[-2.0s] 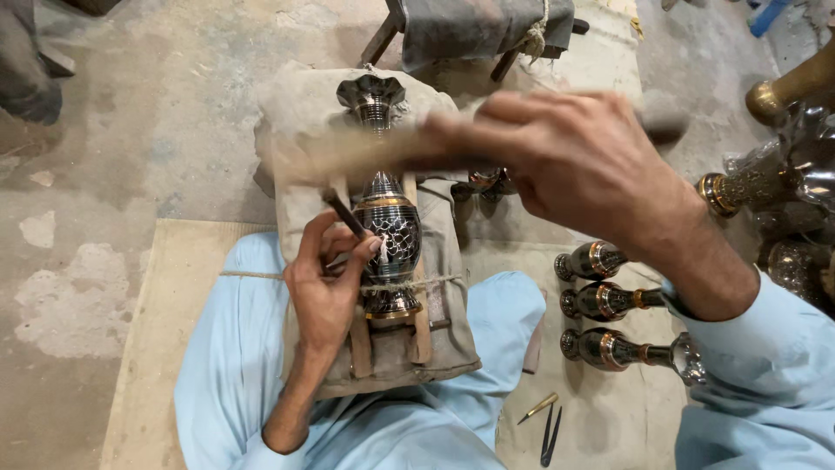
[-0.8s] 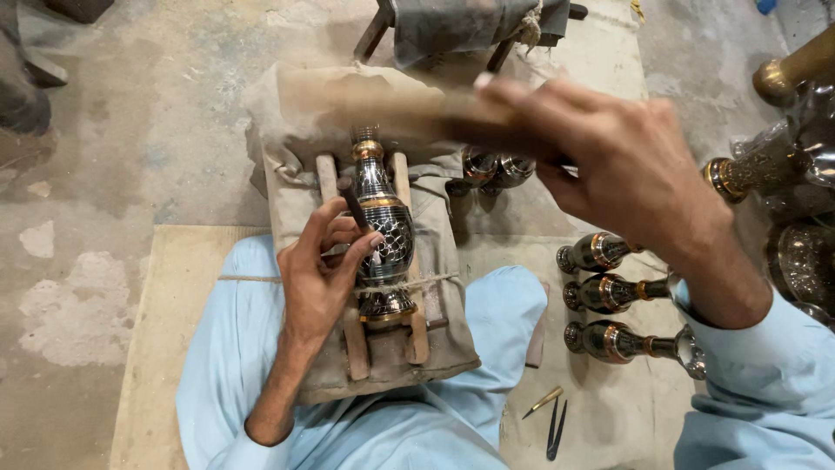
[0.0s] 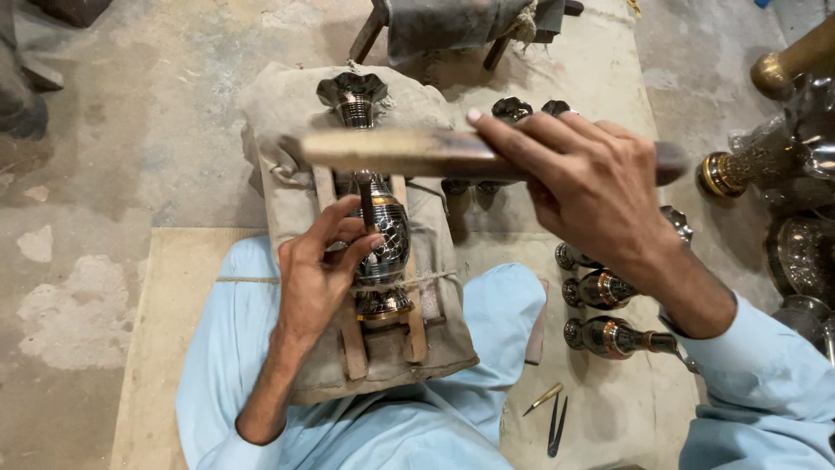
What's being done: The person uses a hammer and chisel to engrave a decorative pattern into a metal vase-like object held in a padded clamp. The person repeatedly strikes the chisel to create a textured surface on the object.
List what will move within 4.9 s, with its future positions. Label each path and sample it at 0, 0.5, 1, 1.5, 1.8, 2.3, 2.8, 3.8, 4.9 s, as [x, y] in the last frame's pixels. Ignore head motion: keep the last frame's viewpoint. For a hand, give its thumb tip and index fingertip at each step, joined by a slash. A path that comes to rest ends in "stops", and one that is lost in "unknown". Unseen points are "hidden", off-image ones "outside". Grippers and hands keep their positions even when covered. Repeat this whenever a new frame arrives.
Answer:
flat wooden striking stick: [485, 155] [502, 185] [556, 244] [505, 180] [475, 157] [388, 153] [474, 171] [468, 170] [495, 228]
dark metal chisel: [368, 210] [388, 218] [401, 237] [373, 220] [369, 225] [340, 236] [347, 229] [358, 228] [367, 235]
left hand: [377, 240]/[361, 200] [377, 247]/[381, 199] [388, 256]/[407, 218] [377, 247]/[365, 204] [372, 251]/[363, 212] [364, 250]/[335, 228] [368, 246]/[337, 214] [370, 251]/[350, 216] [375, 255]/[359, 221]
right hand: [526, 172]/[487, 120] [542, 201]/[526, 145] [548, 239]/[554, 204] [544, 224]/[540, 169] [532, 193]/[505, 134] [484, 170]/[423, 118] [516, 192]/[464, 137] [509, 185]/[462, 133] [520, 250]/[499, 201]

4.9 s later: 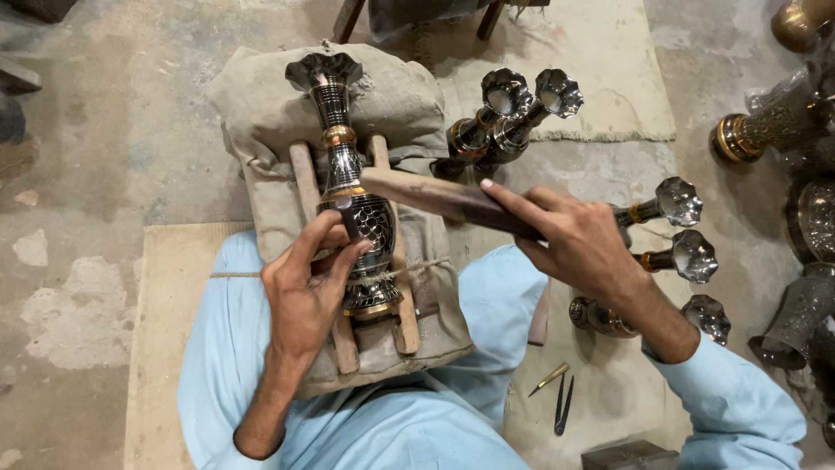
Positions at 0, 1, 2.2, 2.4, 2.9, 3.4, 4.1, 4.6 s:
flat wooden striking stick: [489, 209] [503, 176] [489, 185] [472, 184] [480, 177] [433, 189] [483, 182] [460, 197]
dark metal chisel: [351, 226] [330, 237] [318, 240] [309, 241] [314, 246] [324, 243] [336, 243] [335, 250]
left hand: [362, 246]/[341, 212] [352, 246]/[313, 218] [343, 250]/[317, 231] [343, 247]/[300, 231] [343, 247]/[303, 234] [344, 248]/[311, 233] [355, 249]/[327, 231] [350, 249]/[330, 233]
right hand: [518, 230]/[491, 180] [521, 172]/[453, 143] [521, 183]/[463, 150] [505, 187]/[460, 153] [474, 178]/[425, 144] [489, 179]/[440, 142] [499, 177]/[452, 148] [500, 184]/[475, 152]

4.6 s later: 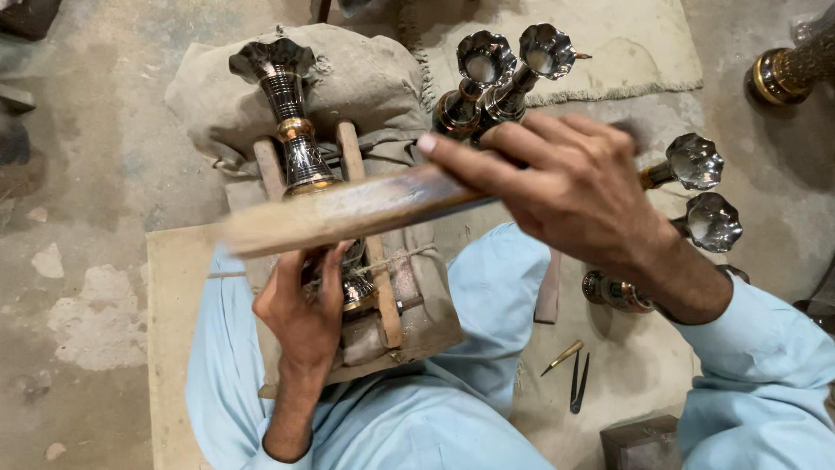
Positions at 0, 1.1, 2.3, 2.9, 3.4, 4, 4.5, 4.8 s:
flat wooden striking stick: [431, 189] [476, 196] [462, 164] [460, 149] [488, 139] [500, 215] [420, 270] [356, 287]
dark metal chisel: [320, 251] [332, 221] [328, 226] [346, 215] [367, 198] [399, 212] [232, 230] [250, 230]
left hand: [336, 248]/[312, 235] [341, 240]/[316, 207] [344, 238]/[318, 213] [352, 235]/[332, 204] [363, 229]/[357, 182] [371, 227]/[405, 190] [279, 239]/[218, 207] [281, 234]/[243, 227]
right hand: [478, 170]/[437, 140] [497, 187]/[456, 159] [492, 165]/[461, 129] [513, 163]/[466, 132] [512, 195]/[505, 129] [495, 258]/[505, 212] [437, 299]/[438, 268] [394, 289]/[376, 262]

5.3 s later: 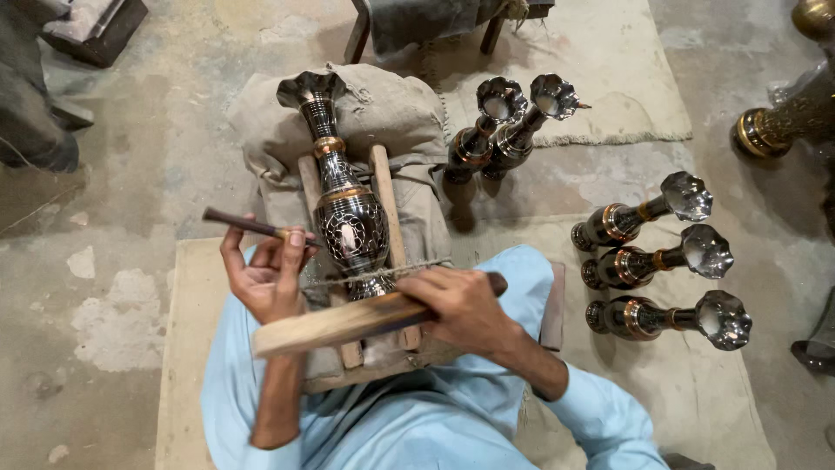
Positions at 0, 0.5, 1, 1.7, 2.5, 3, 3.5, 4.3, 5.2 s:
flat wooden striking stick: [378, 313] [540, 263] [474, 266] [482, 243] [478, 273] [481, 264] [473, 258] [474, 208] [454, 158]
dark metal chisel: [262, 228] [394, 219] [407, 238] [399, 212] [408, 235] [403, 229] [407, 230] [377, 200] [343, 204]
left hand: [294, 233]/[246, 210] [375, 245]/[395, 202] [367, 250]/[414, 222] [377, 239]/[398, 192] [379, 248]/[409, 217] [376, 244]/[405, 215] [362, 239]/[404, 212] [366, 230]/[370, 182] [356, 229]/[336, 194]
right hand: [420, 311]/[404, 283] [455, 306]/[471, 300] [472, 292]/[490, 280] [473, 300]/[495, 272] [479, 310]/[493, 295] [474, 311]/[488, 291] [476, 301]/[483, 280] [506, 252]/[505, 205] [488, 166]/[456, 121]

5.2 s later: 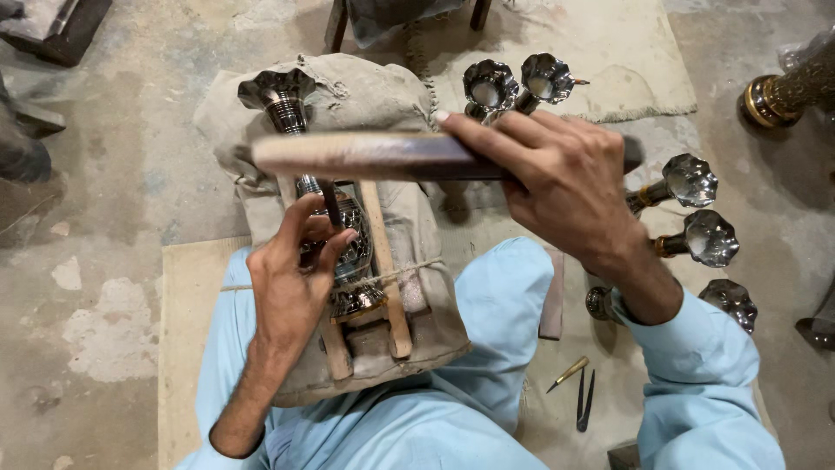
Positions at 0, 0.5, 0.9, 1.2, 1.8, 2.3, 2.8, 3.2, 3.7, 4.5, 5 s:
flat wooden striking stick: [446, 155] [466, 175] [512, 142] [504, 173] [480, 222] [456, 257] [482, 226] [508, 170] [497, 124] [466, 164] [457, 144]
dark metal chisel: [333, 208] [358, 191] [380, 191] [392, 196] [401, 215] [397, 209] [401, 214] [388, 202] [370, 193] [322, 208] [327, 205]
left hand: [348, 232]/[324, 197] [358, 227]/[349, 176] [370, 229]/[375, 177] [374, 225]/[388, 182] [370, 244]/[398, 202] [371, 233]/[394, 197] [369, 233]/[395, 198] [367, 230]/[384, 182] [359, 230]/[361, 180] [344, 226]/[309, 191] [347, 228]/[313, 192]
right hand: [483, 162]/[446, 116] [509, 210]/[490, 155] [497, 218]/[503, 173] [501, 234]/[507, 202] [483, 264]/[495, 242] [481, 293]/[480, 262] [475, 268]/[486, 244] [487, 230]/[492, 201] [499, 197]/[493, 161] [500, 174]/[454, 136] [492, 151]/[453, 92]

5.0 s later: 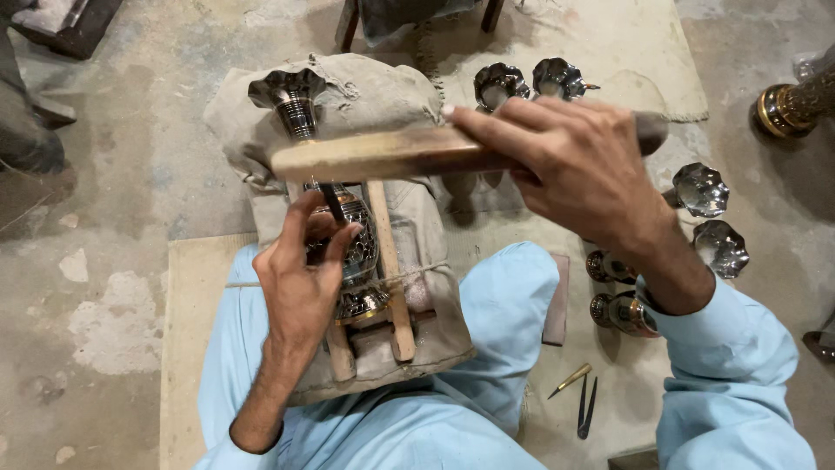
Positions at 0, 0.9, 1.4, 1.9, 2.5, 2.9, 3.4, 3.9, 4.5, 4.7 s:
flat wooden striking stick: [467, 149] [468, 131] [478, 137] [496, 166] [478, 235] [472, 260] [480, 257] [493, 230] [486, 208] [521, 181]
dark metal chisel: [334, 206] [348, 186] [361, 180] [391, 186] [415, 212] [408, 212] [418, 224] [414, 215] [405, 202] [401, 192]
left hand: [354, 229]/[321, 193] [358, 221]/[336, 174] [361, 217]/[350, 170] [375, 219]/[385, 173] [378, 233]/[407, 198] [378, 235]/[403, 198] [378, 237]/[414, 214] [375, 222]/[413, 195] [378, 224]/[401, 186] [375, 224]/[393, 181]
right hand: [502, 156]/[465, 96] [505, 147]/[480, 101] [517, 156]/[484, 100] [519, 220]/[516, 161] [489, 282]/[501, 241] [478, 312]/[488, 263] [478, 299]/[494, 269] [482, 283]/[501, 240] [497, 251]/[509, 201] [501, 237]/[514, 188]

